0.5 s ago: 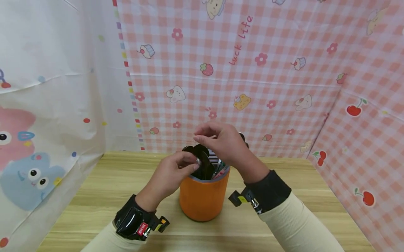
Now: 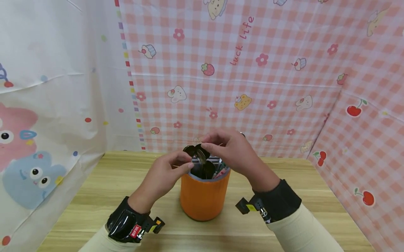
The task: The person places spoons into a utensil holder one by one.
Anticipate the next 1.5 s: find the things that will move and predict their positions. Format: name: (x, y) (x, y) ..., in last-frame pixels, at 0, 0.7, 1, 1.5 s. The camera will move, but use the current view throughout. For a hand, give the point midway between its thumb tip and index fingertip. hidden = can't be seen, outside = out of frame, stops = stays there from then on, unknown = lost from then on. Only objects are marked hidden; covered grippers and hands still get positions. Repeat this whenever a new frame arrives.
left hand: (193, 162) (182, 172) (183, 178) unknown
right hand: (202, 145) (219, 184) (223, 179) unknown

